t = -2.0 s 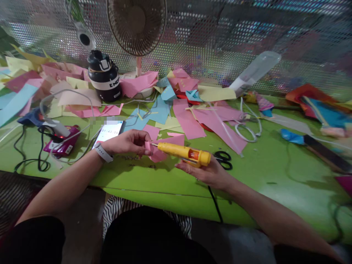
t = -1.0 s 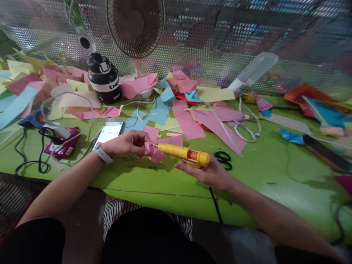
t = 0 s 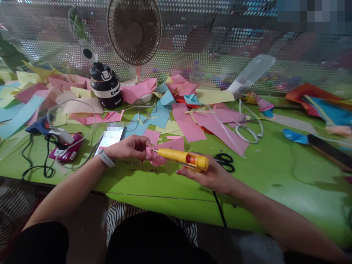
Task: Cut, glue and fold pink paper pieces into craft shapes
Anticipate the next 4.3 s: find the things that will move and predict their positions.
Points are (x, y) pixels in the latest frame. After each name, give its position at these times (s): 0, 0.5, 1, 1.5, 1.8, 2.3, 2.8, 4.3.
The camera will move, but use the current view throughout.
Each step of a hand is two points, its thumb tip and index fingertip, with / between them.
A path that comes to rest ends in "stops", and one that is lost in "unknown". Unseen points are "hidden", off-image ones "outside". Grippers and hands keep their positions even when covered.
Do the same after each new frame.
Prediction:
yellow hot glue gun: (184, 158) (185, 158) (184, 157) (214, 136) (221, 144) (225, 148) (225, 152) (225, 152)
pink paper glasses cutout: (159, 157) (160, 157) (160, 156) (168, 150) (168, 157) (172, 165) (168, 167) (169, 168)
metal tweezers: hidden hidden hidden (201, 156) (201, 156) (201, 156) (201, 156) (190, 137)
left hand: (152, 160)/(150, 155) (152, 160)/(150, 154) (152, 160)/(150, 155) (152, 159)/(149, 153) (152, 167)/(149, 162) (153, 172)/(150, 166) (146, 174)/(146, 168) (148, 175)/(147, 168)
right hand: (178, 173)/(178, 169) (178, 173)/(181, 172) (178, 172)/(179, 170) (206, 147)/(210, 139) (225, 148)/(221, 140) (230, 153)/(224, 141) (195, 160)/(197, 156) (190, 137)/(191, 135)

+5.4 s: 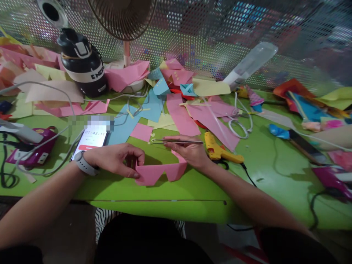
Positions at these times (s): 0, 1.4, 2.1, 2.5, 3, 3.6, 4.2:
pink paper glasses cutout: (161, 172) (158, 161) (160, 162) (161, 162) (159, 164) (161, 158) (164, 158)
metal tweezers: (177, 142) (211, 184) (190, 187) (189, 185) (193, 162) (186, 148) (186, 148)
tiny yellow paper decoration: hidden hidden (144, 166) (145, 166) (144, 164) (148, 155) (150, 156)
left hand: (141, 179)/(137, 173) (144, 174)/(142, 169) (146, 178)/(144, 171) (146, 179)/(144, 172) (145, 173)/(144, 170) (145, 155)/(146, 159) (148, 156)/(148, 160)
right hand: (165, 146)/(164, 140) (188, 177)/(187, 174) (173, 186)/(164, 188) (170, 188)/(161, 190) (178, 169)/(178, 161) (182, 149)/(179, 146) (182, 148)/(179, 147)

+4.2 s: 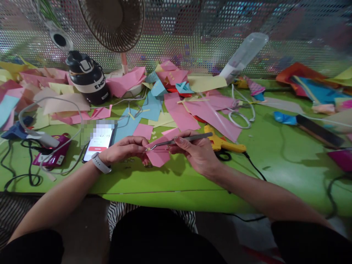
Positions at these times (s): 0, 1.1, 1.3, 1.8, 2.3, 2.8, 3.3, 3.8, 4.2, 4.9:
yellow hot glue gun: (221, 143) (221, 143) (221, 143) (221, 143) (221, 143) (221, 143) (221, 143) (221, 143) (228, 142) (233, 142)
pink paper glasses cutout: (161, 150) (162, 144) (162, 143) (161, 141) (160, 141) (162, 151) stops
metal tweezers: (181, 140) (184, 138) (184, 138) (183, 138) (183, 138) (197, 130) (221, 113) (188, 121) (173, 124) (173, 124)
tiny yellow paper decoration: (149, 149) (152, 147) (153, 147) (152, 146) (152, 146) (143, 149) stops
left hand: (147, 149)/(148, 153) (151, 158)/(152, 154) (152, 157)/(151, 154) (151, 155)/(153, 153) (152, 155)/(151, 152) (151, 149)/(143, 156) (147, 165)/(143, 155) (147, 162)/(142, 154) stops
right hand: (175, 139)/(174, 139) (175, 137)/(175, 136) (175, 137)/(175, 136) (174, 136)/(175, 136) (176, 135)/(176, 136) (192, 125)/(192, 128) (201, 117)/(203, 113) (200, 120)/(187, 106) (223, 146)/(223, 138) (235, 150)/(231, 133)

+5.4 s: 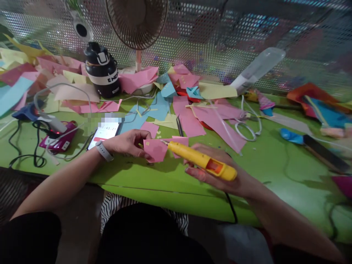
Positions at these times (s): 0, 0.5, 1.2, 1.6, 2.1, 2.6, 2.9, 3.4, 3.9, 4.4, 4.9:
yellow hot glue gun: (202, 161) (185, 164) (183, 165) (183, 167) (184, 168) (192, 159) (192, 164) (186, 167) (184, 165) (205, 144) (239, 136)
pink paper glasses cutout: (162, 148) (166, 145) (165, 145) (166, 146) (166, 146) (162, 148) (165, 144) (166, 143) (166, 143) (168, 157) (177, 156)
tiny yellow paper decoration: (147, 144) (149, 144) (149, 145) (149, 146) (150, 146) (149, 146) (150, 145) (150, 144) (151, 147) (151, 153) hidden
left hand: (150, 161)/(148, 149) (152, 160)/(151, 149) (152, 161)/(150, 150) (152, 162)/(150, 151) (153, 162)/(150, 152) (154, 161)/(150, 151) (154, 160)/(150, 150) (156, 159)/(150, 149) (156, 160)/(150, 151) (153, 169)/(152, 156) (159, 160)/(155, 154)
right hand: (187, 171)/(189, 165) (175, 174)/(186, 172) (174, 174)/(185, 173) (173, 175)/(185, 175) (174, 176)/(186, 176) (178, 172)/(187, 168) (177, 173)/(189, 170) (178, 169)/(188, 172) (178, 167)/(188, 172) (179, 152)/(179, 150) (186, 141)/(182, 141)

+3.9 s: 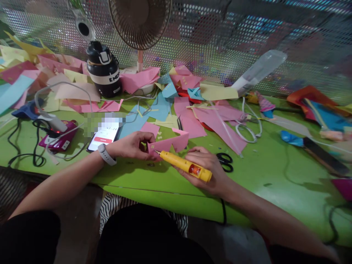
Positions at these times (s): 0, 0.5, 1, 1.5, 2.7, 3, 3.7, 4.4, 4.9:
yellow hot glue gun: (186, 166) (203, 144) (217, 135) (204, 131) (257, 135) (264, 143) (263, 150) stops
pink paper glasses cutout: (168, 144) (168, 157) (175, 157) (174, 155) (175, 151) stops
long translucent glue stick: (225, 130) (225, 130) (225, 130) (225, 130) (225, 130) (225, 130) (232, 119) (215, 142) (215, 130)
left hand: (157, 160)/(151, 151) (154, 169)/(153, 157) (160, 161)/(156, 155) (160, 139)/(152, 137) (179, 146)/(172, 145) (211, 144)/(203, 143) (219, 138)/(210, 137) (219, 99)/(227, 101) (211, 104)/(213, 107)
right hand: (179, 168)/(189, 173) (180, 153)/(180, 151) (188, 142)/(184, 142) (181, 136)/(192, 140) (244, 139)/(241, 128) (255, 148)/(254, 137) (232, 121)/(233, 126) (235, 165)/(232, 140) (221, 146)/(212, 148)

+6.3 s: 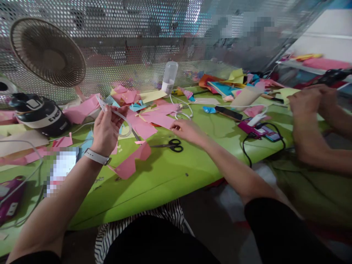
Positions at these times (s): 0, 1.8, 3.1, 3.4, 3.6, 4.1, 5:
long translucent glue stick: (119, 114) (112, 117) (124, 134) (130, 136) (132, 135) (132, 131) (132, 135)
left hand: (110, 103)/(116, 112) (99, 106)/(107, 112) (110, 112)/(112, 111) (119, 116)/(121, 116) (122, 117)/(125, 117) (125, 121)/(125, 122) (125, 123)/(125, 121)

